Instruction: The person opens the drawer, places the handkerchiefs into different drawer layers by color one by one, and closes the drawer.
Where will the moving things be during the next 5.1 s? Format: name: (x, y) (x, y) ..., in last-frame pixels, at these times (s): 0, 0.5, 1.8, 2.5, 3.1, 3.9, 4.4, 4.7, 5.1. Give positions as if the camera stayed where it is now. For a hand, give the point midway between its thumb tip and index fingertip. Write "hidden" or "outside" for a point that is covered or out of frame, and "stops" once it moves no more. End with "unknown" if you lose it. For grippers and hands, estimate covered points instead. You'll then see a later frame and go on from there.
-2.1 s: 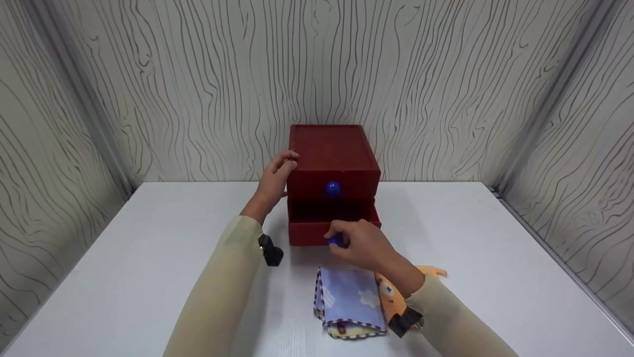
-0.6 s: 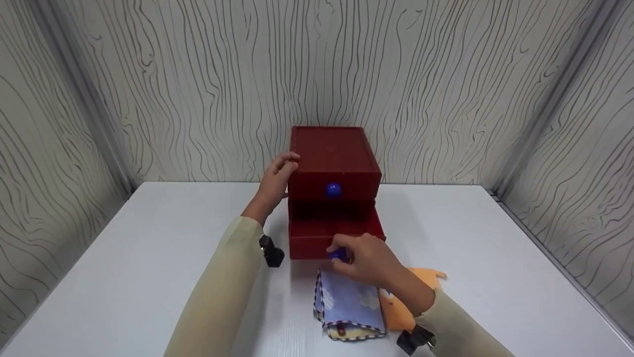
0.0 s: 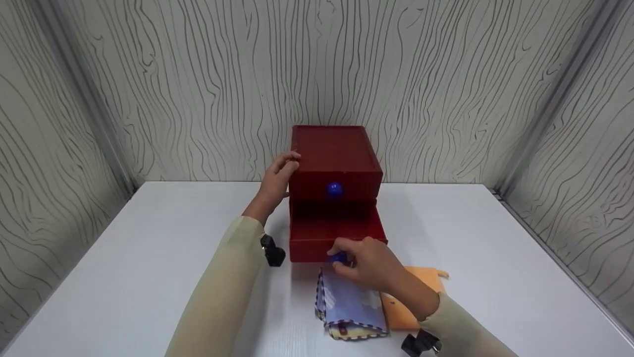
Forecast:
red drawer with blue knob: (335, 233) (335, 236) (337, 245) stops
right hand: (340, 270) (341, 274) (343, 285) (344, 290) (346, 294) (351, 324) (352, 337) (351, 338) (344, 331)

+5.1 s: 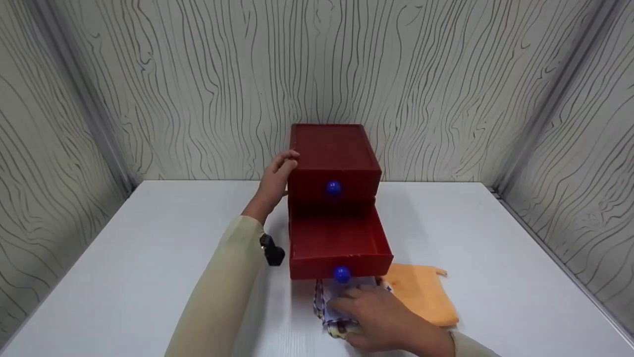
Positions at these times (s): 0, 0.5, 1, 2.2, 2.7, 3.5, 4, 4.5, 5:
light blue patterned handkerchief: (341, 298) (339, 297) (337, 296) (335, 295) (335, 294) (332, 295) (336, 297) (327, 307) (323, 316)

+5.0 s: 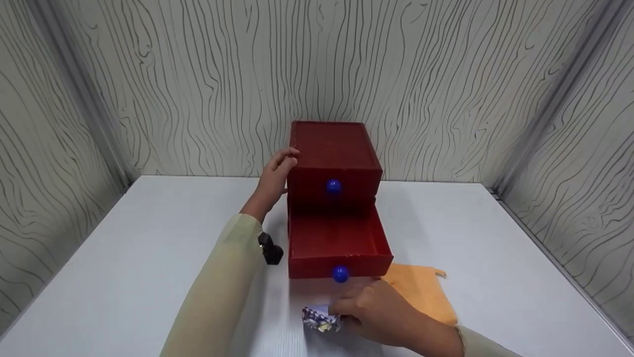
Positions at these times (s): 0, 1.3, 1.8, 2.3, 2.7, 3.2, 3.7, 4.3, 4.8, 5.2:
light blue patterned handkerchief: (323, 318) (325, 303) (325, 289) (330, 271) (336, 254) (341, 233) (341, 220) (339, 216) stops
right hand: (340, 324) (347, 307) (356, 294) (361, 274) (366, 259) (371, 238) (365, 224) (361, 222) (356, 224) (354, 224)

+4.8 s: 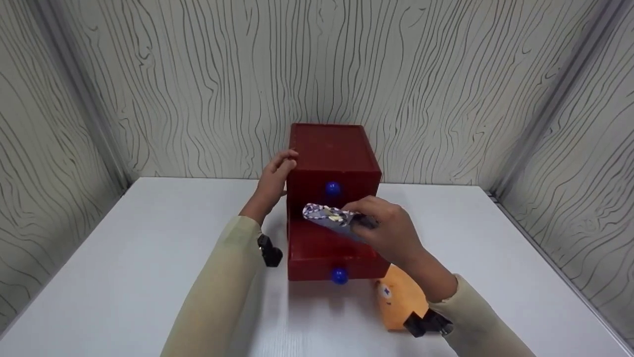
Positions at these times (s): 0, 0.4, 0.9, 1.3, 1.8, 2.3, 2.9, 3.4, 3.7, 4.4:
light blue patterned handkerchief: (337, 220) (334, 219) (331, 221) (327, 225) (324, 230) (324, 232) (322, 236) (329, 236) stops
right hand: (356, 226) (353, 226) (348, 228) (343, 234) (341, 235) (338, 239) (335, 242) (336, 242) (338, 243) (346, 255)

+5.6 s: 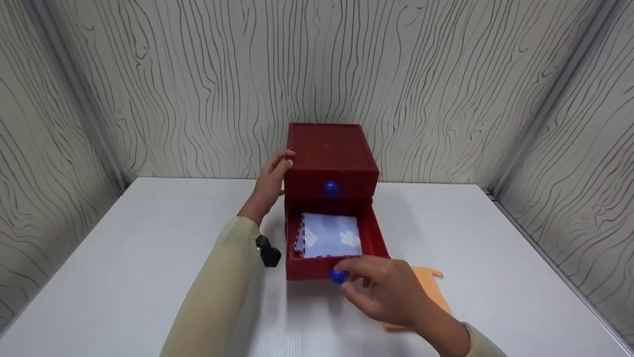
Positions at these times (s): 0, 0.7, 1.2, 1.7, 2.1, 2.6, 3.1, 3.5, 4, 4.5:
red drawer with blue knob: (329, 263) (329, 263) (329, 263) (328, 262) (327, 262) (326, 262) (323, 260) (323, 256) (321, 250) (320, 243)
right hand: (348, 287) (340, 294) (339, 292) (338, 292) (338, 291) (339, 288) (338, 286) (338, 282) (337, 275) (338, 267)

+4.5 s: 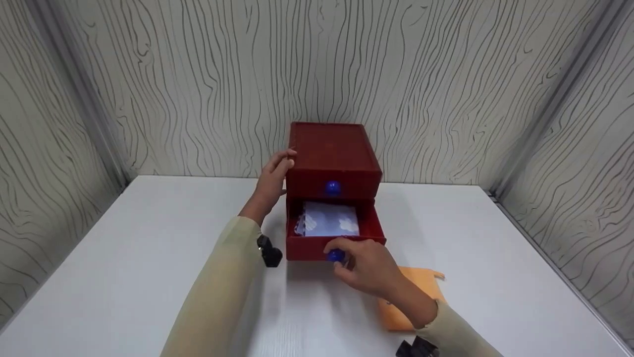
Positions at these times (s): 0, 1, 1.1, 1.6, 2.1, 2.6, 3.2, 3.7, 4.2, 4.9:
red drawer with blue knob: (322, 244) (322, 228) (321, 227) (321, 224) (319, 220) (317, 217) (318, 214) stops
right hand: (339, 267) (337, 251) (337, 249) (337, 244) (336, 241) (335, 236) (334, 230) (332, 226) stops

